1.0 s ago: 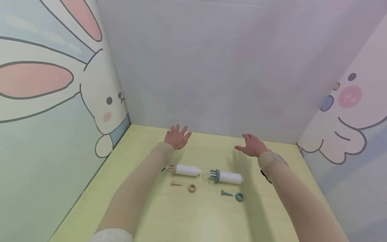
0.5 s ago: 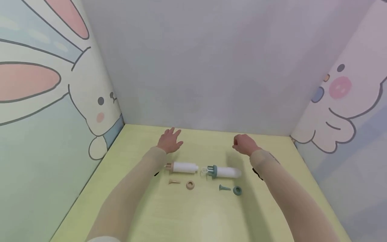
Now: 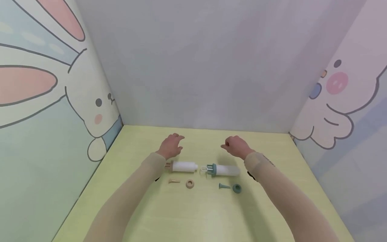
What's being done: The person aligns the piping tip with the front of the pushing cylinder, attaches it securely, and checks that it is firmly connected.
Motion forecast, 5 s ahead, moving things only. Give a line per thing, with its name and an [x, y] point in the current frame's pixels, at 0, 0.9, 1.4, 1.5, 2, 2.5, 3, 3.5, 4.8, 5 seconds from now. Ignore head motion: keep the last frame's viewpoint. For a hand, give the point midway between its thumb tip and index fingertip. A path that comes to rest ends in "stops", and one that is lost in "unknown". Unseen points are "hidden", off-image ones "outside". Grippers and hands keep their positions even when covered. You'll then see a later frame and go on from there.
pink piping tip: [174, 181] [174, 181] [174, 181] [174, 181] [174, 181] [175, 182] [176, 181] [178, 177] [190, 171] [192, 171]
pink screw ring: [190, 184] [190, 184] [190, 184] [190, 184] [190, 184] [189, 183] [188, 184] [195, 178] [198, 173] [198, 173]
left hand: [182, 144] [182, 160] [178, 172] [177, 174] [174, 181] [173, 184] [173, 184] [177, 180] [191, 175] [193, 174]
right hand: [226, 150] [205, 164] [198, 171] [196, 173] [190, 181] [189, 187] [187, 186] [193, 179] [197, 175] [196, 175]

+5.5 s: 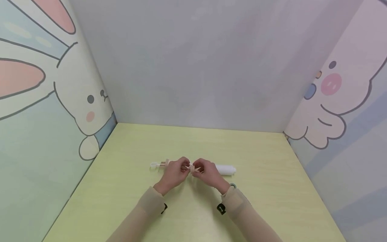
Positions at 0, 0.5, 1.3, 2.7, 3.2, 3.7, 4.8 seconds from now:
white piping cylinder with pink cap: [171, 163] [171, 163] [171, 163] [171, 163] [182, 164] stops
pink piping tip: [193, 169] [197, 169] [199, 169] [202, 170] [202, 170] [202, 170] [205, 166]
pink screw ring: [192, 169] [194, 169] [194, 169] [197, 170] [197, 170] [198, 170] [201, 165]
left hand: [190, 170] [192, 172] [193, 172] [183, 166] [179, 166] stops
right hand: [192, 172] [193, 172] [193, 172] [195, 173] [196, 173] [196, 172] [200, 167]

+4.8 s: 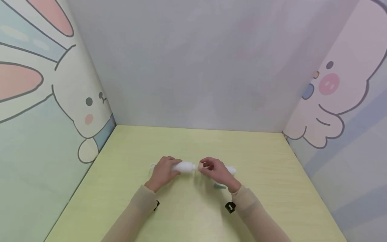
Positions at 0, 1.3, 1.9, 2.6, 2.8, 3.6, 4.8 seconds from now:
left hand: [180, 170] [184, 169] [186, 170] [187, 170] stops

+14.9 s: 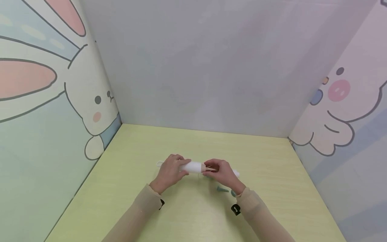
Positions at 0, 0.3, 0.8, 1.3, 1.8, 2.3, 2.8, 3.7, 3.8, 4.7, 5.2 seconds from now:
white piping cylinder with pink cap: [187, 167] [183, 166] [178, 167] [172, 170] stops
pink piping tip: [210, 169] [206, 168] [200, 168] [192, 171] stops
pink screw ring: [204, 168] [199, 168] [193, 168] [186, 170] stops
left hand: [189, 170] [184, 170] [179, 170] [172, 172] [170, 173] [171, 172] [182, 166] [217, 182] [219, 184] [222, 190] [221, 192]
right hand: [203, 172] [206, 171] [207, 171] [209, 171] [210, 171] [212, 171] [217, 172] [232, 180] [234, 181] [236, 193] [234, 195]

